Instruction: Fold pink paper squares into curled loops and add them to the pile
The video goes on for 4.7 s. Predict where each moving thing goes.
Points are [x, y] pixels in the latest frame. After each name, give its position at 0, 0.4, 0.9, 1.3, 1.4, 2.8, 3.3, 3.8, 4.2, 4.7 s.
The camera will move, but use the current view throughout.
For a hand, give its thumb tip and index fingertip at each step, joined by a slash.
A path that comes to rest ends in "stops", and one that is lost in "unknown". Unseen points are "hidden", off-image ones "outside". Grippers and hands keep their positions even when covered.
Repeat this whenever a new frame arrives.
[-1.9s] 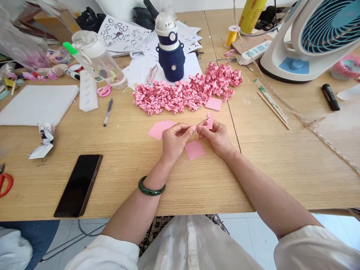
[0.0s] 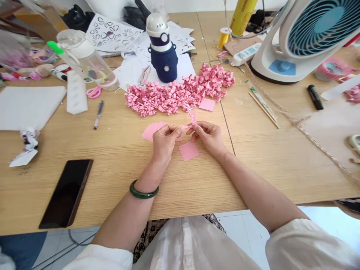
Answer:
left hand: [184, 126]/[180, 132] [180, 122]/[182, 123] [185, 125]/[185, 123] [185, 127]/[185, 126] [184, 127]/[185, 126] [185, 127]/[186, 133] [181, 123]/[185, 123] [185, 126]/[186, 127] [188, 130]/[190, 132] [191, 132]/[193, 131]
right hand: [191, 124]/[189, 130] [196, 120]/[192, 126] [197, 119]/[193, 128] [195, 121]/[191, 127] [195, 121]/[192, 127] [195, 120]/[193, 127] [196, 118]/[195, 126] [195, 120]/[194, 126] [196, 118]/[196, 125] [198, 118]/[198, 123]

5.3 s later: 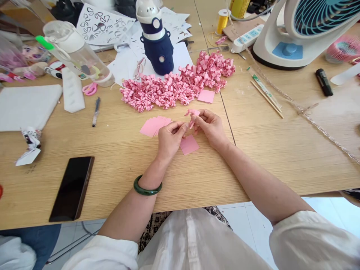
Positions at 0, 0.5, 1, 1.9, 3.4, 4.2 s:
left hand: [190, 123]/[190, 127] [189, 121]/[186, 130] [188, 122]/[190, 124] [185, 119]/[189, 127] [186, 123]/[188, 122] [187, 121]/[183, 127]
right hand: [191, 114]/[194, 120] [186, 119]/[190, 124] [187, 118]/[192, 123] [189, 117]/[192, 122] [187, 118]/[192, 124] [194, 110]/[192, 122]

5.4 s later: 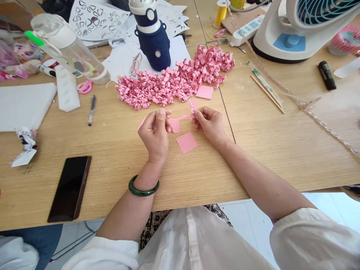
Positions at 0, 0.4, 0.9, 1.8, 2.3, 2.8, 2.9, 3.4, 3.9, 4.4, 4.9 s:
partly folded pink paper strip: [192, 111] [191, 111] [191, 111] [187, 113] [188, 112] [189, 111] [190, 111] [188, 112] [185, 115] [188, 113] [188, 112]
left hand: [165, 107]/[173, 115] [181, 114]/[183, 118] [179, 113]/[182, 119] [186, 121]/[180, 124] [181, 111]/[181, 120] unknown
right hand: [191, 106]/[195, 118] [191, 108]/[193, 118] [190, 108]/[193, 119] [184, 115]/[188, 124] [184, 115]/[189, 122] [186, 114]/[191, 121] [186, 113]/[191, 120] [185, 116]/[190, 122] [187, 121]/[187, 125] [185, 116]/[189, 124] [185, 116]/[188, 123]

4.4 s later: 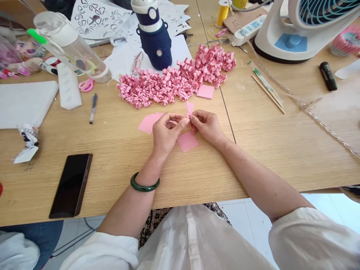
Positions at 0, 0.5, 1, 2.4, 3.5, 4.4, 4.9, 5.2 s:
partly folded pink paper strip: [189, 112] [189, 111] [186, 113] [197, 109] [198, 109] [199, 110] [195, 113] [197, 111]
right hand: [186, 115]/[190, 123] [185, 115]/[188, 122] [184, 121]/[186, 123] [187, 115]/[191, 116] [186, 115]/[189, 118] [184, 116]/[190, 118] [182, 120]/[182, 120] [184, 117]/[184, 116]

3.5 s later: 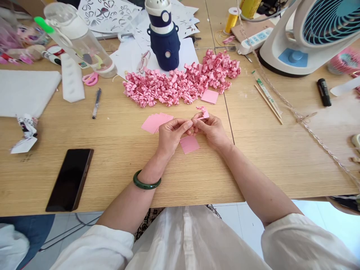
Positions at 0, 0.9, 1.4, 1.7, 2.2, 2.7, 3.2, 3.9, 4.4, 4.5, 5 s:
partly folded pink paper strip: [203, 115] [204, 115] [199, 117] [202, 116] [204, 115] [203, 115] [202, 115] [196, 112] [193, 117] [193, 114] [195, 113]
left hand: [194, 121]/[193, 124] [191, 122]/[190, 121] [185, 122]/[185, 123] [187, 122]/[189, 122] [188, 120]/[192, 117] [187, 120]/[188, 125] [190, 120]/[188, 123] [189, 120]/[185, 124] stops
right hand: [192, 119]/[194, 122] [190, 120]/[194, 122] [186, 123]/[187, 123] [188, 121]/[188, 120] [190, 117]/[192, 121] [188, 119]/[189, 122] [190, 118]/[192, 121] [189, 118]/[191, 124] [198, 111]/[193, 123] [195, 112]/[193, 123] [195, 113]/[196, 121]

